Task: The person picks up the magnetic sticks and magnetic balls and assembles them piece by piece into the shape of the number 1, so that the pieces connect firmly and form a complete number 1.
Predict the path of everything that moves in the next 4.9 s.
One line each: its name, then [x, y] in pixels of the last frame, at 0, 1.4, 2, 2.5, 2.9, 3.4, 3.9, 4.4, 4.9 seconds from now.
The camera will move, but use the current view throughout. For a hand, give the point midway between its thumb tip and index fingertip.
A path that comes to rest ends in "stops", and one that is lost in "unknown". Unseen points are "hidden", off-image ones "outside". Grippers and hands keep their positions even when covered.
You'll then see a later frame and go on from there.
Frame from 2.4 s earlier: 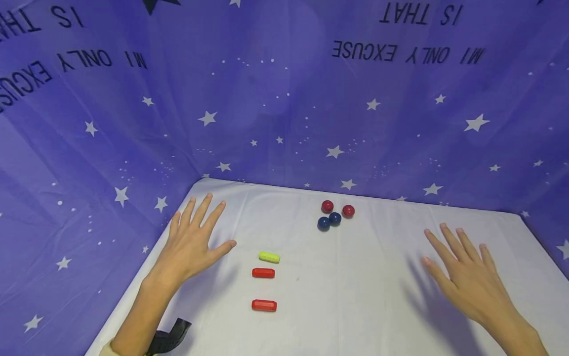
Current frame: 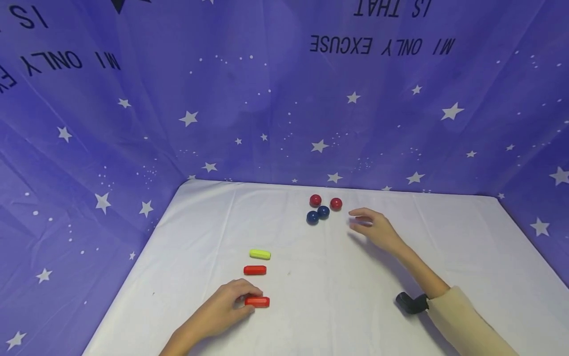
red magnetic stick: [257, 302] [257, 302] [265, 293] [280, 286] [293, 281] [306, 276] [320, 266] [334, 255] [343, 247]
left hand: [257, 304] [256, 303] [263, 297] [278, 291] [292, 287] [305, 279] [320, 269] [334, 258] [344, 250]
right hand: [349, 220] [336, 203] [336, 203] [337, 203] [337, 203] [336, 203] [336, 204] [338, 205] [344, 207]

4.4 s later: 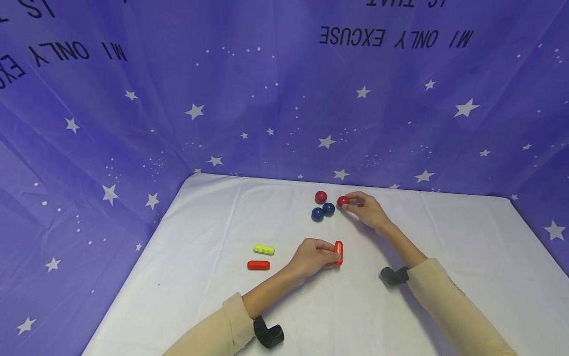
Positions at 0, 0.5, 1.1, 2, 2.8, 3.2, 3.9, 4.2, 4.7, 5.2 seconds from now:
red magnetic stick: [339, 253] [349, 246] [355, 235] [358, 226] [360, 224] [361, 224] [361, 223] [362, 223] [362, 218] [363, 217]
red magnetic ball: [343, 202] [349, 204] [354, 207] [359, 209] [359, 209] [360, 210] [360, 209] [361, 208] stops
left hand: [339, 256] [349, 248] [355, 236] [359, 227] [360, 225] [361, 225] [358, 228] [347, 219] [324, 208] [321, 212]
right hand: [344, 202] [350, 205] [355, 207] [361, 208] [361, 209] [361, 209] [362, 209] [362, 208] [362, 204] [364, 203]

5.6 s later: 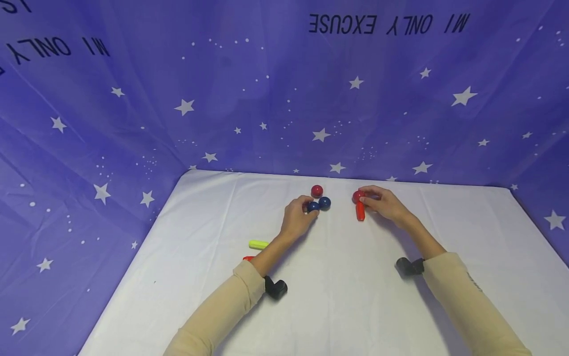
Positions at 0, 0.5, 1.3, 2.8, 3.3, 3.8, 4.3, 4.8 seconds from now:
blue magnetic ball: [313, 207] [318, 206] [357, 222] [362, 223] stops
left hand: [315, 207] [323, 205] [358, 223] [363, 223] stops
right hand: [360, 196] [360, 196] [359, 195] [359, 195] [359, 196] [359, 195] [364, 193] [366, 216]

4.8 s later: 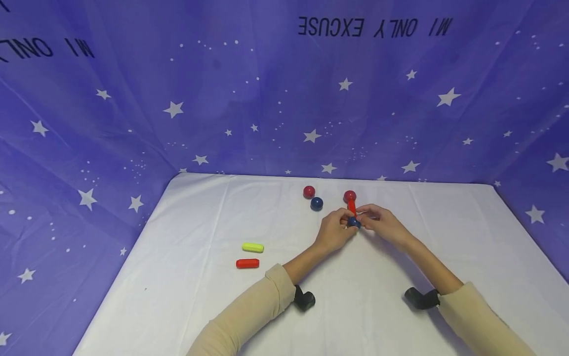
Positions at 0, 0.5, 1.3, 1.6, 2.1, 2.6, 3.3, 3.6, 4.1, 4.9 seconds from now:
red magnetic stick: [247, 263] [247, 263] [247, 263] [247, 263] [247, 263] [249, 265] [257, 265] [271, 259] [288, 249] [329, 244]
left hand: [355, 223] [356, 223] [310, 224] [280, 238] [247, 263] [246, 266] [255, 266] [268, 261] [286, 252] [328, 247]

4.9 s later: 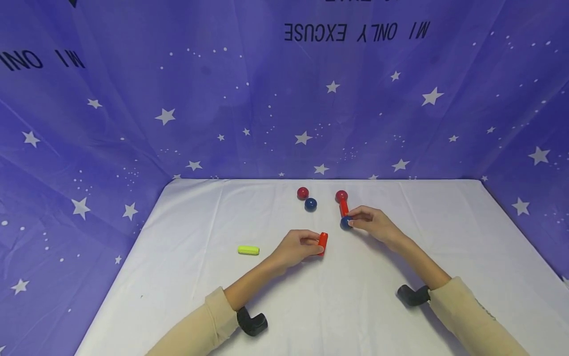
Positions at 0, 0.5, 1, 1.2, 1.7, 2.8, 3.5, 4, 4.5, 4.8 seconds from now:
red magnetic stick: [322, 243] [344, 242] [351, 242] stops
left hand: [321, 246] [344, 245] [353, 243] [353, 242] [352, 239] [352, 240] [344, 237] [324, 222] [309, 207] [309, 204]

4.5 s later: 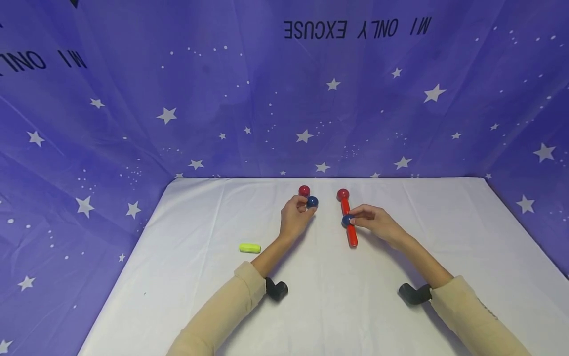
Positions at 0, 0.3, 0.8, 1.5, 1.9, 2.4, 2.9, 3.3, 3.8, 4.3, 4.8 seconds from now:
blue magnetic ball: [312, 203] [312, 202] [312, 202] [312, 202] [313, 204] [315, 207] [323, 215] [332, 224] [341, 235] [353, 247] [356, 253]
left hand: [311, 205] [311, 202] [311, 202] [311, 202] [312, 204] [314, 208] [323, 216] [332, 226] [342, 238] [353, 250] [356, 255]

